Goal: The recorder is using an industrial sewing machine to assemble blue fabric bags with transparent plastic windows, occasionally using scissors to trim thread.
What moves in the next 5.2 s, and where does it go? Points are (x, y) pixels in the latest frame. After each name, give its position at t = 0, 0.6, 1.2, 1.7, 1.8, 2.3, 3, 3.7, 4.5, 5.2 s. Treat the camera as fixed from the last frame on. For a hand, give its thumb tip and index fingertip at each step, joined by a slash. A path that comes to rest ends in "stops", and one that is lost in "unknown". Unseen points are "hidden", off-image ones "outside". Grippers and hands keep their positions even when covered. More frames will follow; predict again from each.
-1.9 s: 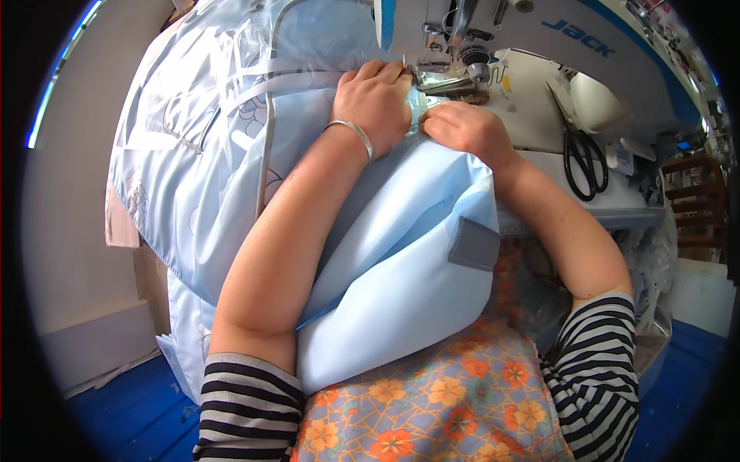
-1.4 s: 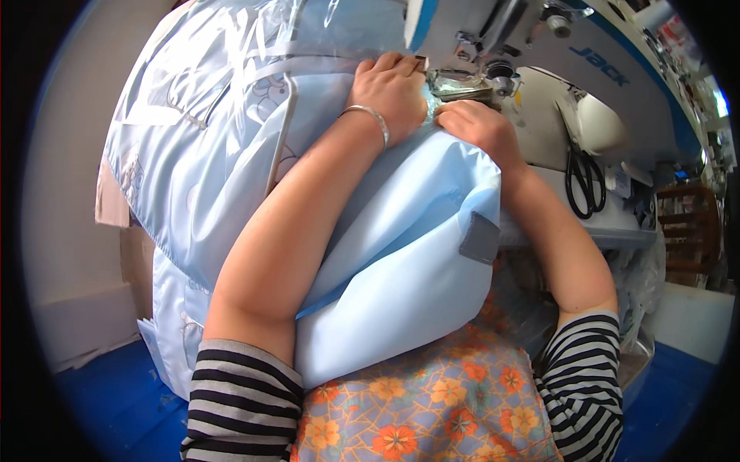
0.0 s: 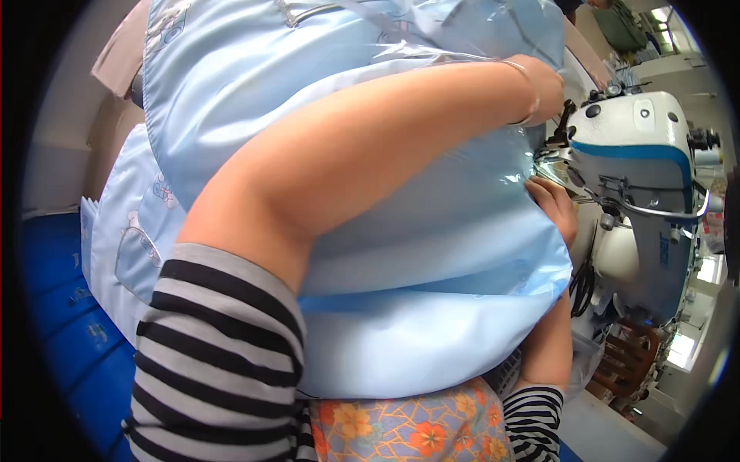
light blue fabric bag with clear plastic window: (364, 173) (401, 164) (405, 160) (402, 156) (403, 154) (406, 151) (404, 151) (383, 159) (376, 166) (392, 181)
black-handled scissors: (582, 275) (582, 275) (582, 275) (582, 275) (582, 275) (582, 275) (582, 275) (582, 275) (579, 264) (559, 274)
left hand: (534, 113)/(541, 114) (489, 138)/(486, 137) (499, 141)/(517, 137) (496, 138)/(506, 132) (496, 140)/(505, 132) (489, 143)/(487, 141) (498, 139)/(513, 132) (520, 88)/(526, 89) (466, 135)/(467, 132) (456, 155)/(462, 152)
right hand: (527, 199)/(532, 181) (522, 205)/(525, 186) (520, 206)/(525, 188) (517, 207)/(525, 187) (518, 208)/(525, 188) (518, 209)/(522, 188) (518, 209)/(525, 188) (515, 198)/(519, 183) (572, 294)/(586, 276) (550, 301)/(568, 272)

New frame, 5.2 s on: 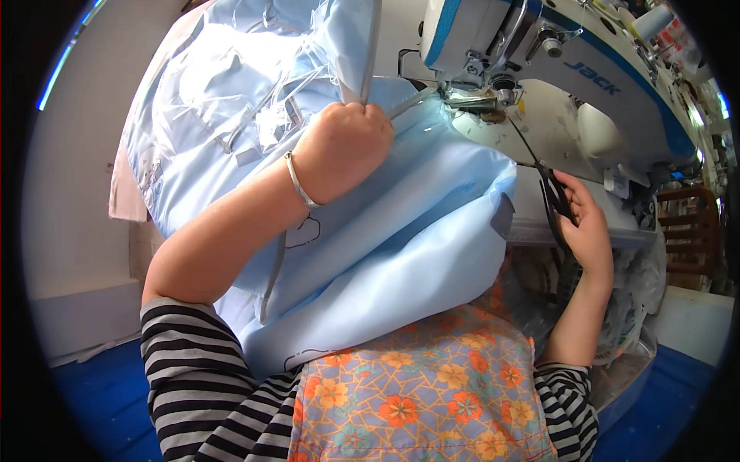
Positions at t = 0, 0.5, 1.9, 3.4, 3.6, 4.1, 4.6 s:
black-handled scissors: (548, 180) (510, 151) (466, 136) (459, 147) (464, 143) (460, 132) (463, 136)
left hand: (366, 139)/(368, 134) (367, 90)/(371, 87) (377, 82)/(387, 79) (367, 131)/(383, 113) (371, 126)/(382, 113) (388, 69)/(383, 77) (405, 62)/(407, 64)
right hand: (556, 211)/(556, 173) (532, 180)/(513, 138) (482, 150)/(473, 117) (473, 164)/(468, 128) (478, 165)/(471, 129) (469, 148)/(476, 108) (464, 149)/(478, 111)

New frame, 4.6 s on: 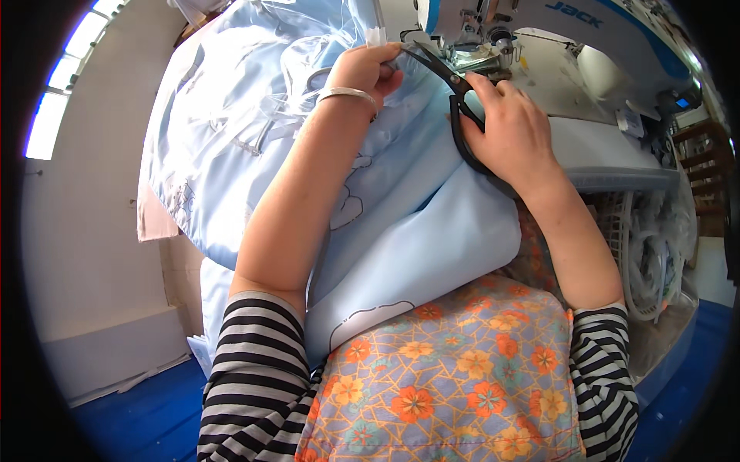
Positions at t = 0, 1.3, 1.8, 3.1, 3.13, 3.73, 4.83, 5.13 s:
light blue fabric bag with clear plastic window: (341, 173) (346, 180) (346, 180) (355, 180) (353, 181) (341, 186) (340, 183) (337, 179)
black-handled scissors: (465, 102) (467, 98) (473, 101) (580, 117) stops
left hand: (394, 45)/(396, 47) (400, 45)/(402, 51) (404, 47)/(406, 53) (405, 141)/(405, 108) (397, 139)/(391, 105) (412, 121)/(421, 112) (419, 118)/(432, 93) (421, 118)/(432, 93)
right hand: (470, 115)/(474, 76) (466, 108)/(476, 79) (475, 114)/(480, 87) (494, 163)/(482, 147) (494, 165)/(483, 150) (480, 132)/(468, 119) (472, 148)/(464, 132) (476, 148)/(459, 134)

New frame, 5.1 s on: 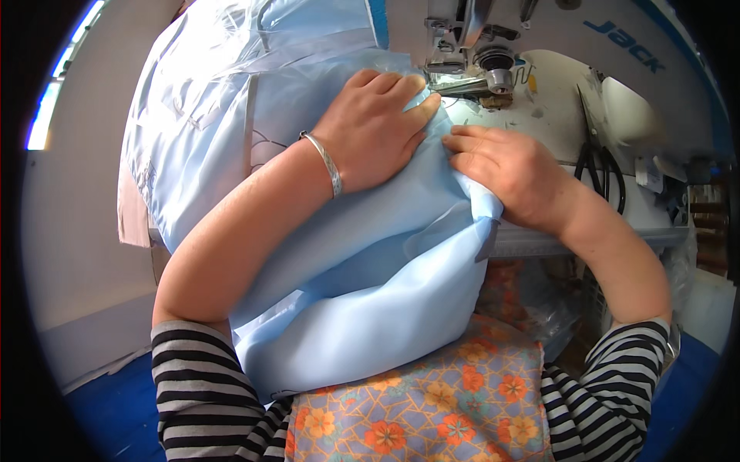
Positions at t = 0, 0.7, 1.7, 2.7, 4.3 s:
light blue fabric bag with clear plastic window: (314, 194) (309, 196) (311, 192) (299, 194) (311, 179)
left hand: (417, 128)/(434, 100) (411, 125)/(411, 119) (374, 99)/(397, 83) (389, 110)/(392, 104) (422, 111)/(413, 103)
right hand: (474, 175)/(458, 158) (452, 172)/(433, 151) (436, 155)/(410, 133) (434, 168)/(409, 126) (447, 170)/(428, 147)

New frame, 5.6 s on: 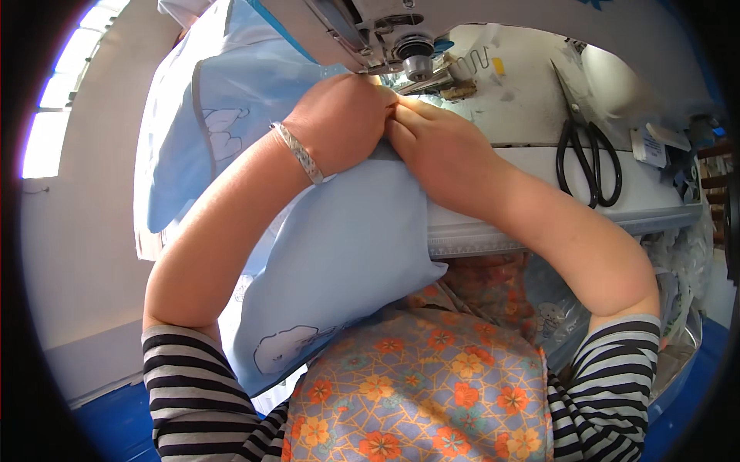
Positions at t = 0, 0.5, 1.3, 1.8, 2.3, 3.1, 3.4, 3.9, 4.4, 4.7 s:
light blue fabric bag with clear plastic window: (289, 191) (285, 202) (273, 220) (291, 204) (289, 208) (282, 217) stops
left hand: (381, 109)/(378, 116) (259, 205)/(241, 172) (220, 163)/(217, 158) (245, 98)/(247, 89) (332, 174)/(331, 168) (342, 121)/(348, 111) (374, 171)/(384, 147) (387, 162)/(392, 146) (386, 144)/(394, 116) (384, 127)/(398, 101)
right hand: (411, 151)/(389, 125) (421, 136)/(415, 112) (446, 193)/(429, 160) (435, 188)/(429, 143) (419, 172)/(394, 126) (413, 164)/(384, 134) (411, 196)/(387, 175) (421, 196)/(398, 176) (464, 217)/(438, 205) (418, 264)/(411, 241)

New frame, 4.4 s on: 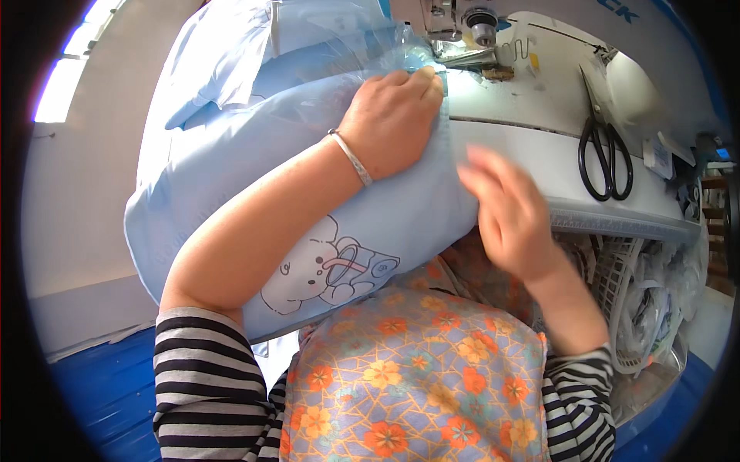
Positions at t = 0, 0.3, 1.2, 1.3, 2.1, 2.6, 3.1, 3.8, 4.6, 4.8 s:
light blue fabric bag with clear plastic window: (306, 162) (309, 165) (309, 178) (309, 177) (335, 182) (344, 172) (348, 164) (337, 168) (330, 171) (327, 170)
left hand: (424, 113)/(436, 89) (425, 97)/(441, 75) (410, 91)/(426, 73) (413, 88)/(428, 73) (421, 100)/(430, 84) (421, 105)/(424, 97) (420, 93)/(423, 92) (375, 72)/(391, 53) (415, 109)/(422, 102) (426, 106)/(432, 100)
right hand: (491, 191)/(470, 173) (431, 240)/(427, 217) (441, 140)/(359, 137) (437, 146)/(372, 144) (476, 215)/(457, 185) (491, 200)/(474, 174) (492, 163)/(473, 139) (460, 143)/(452, 118) (468, 140)/(453, 118) (466, 132)/(454, 113)

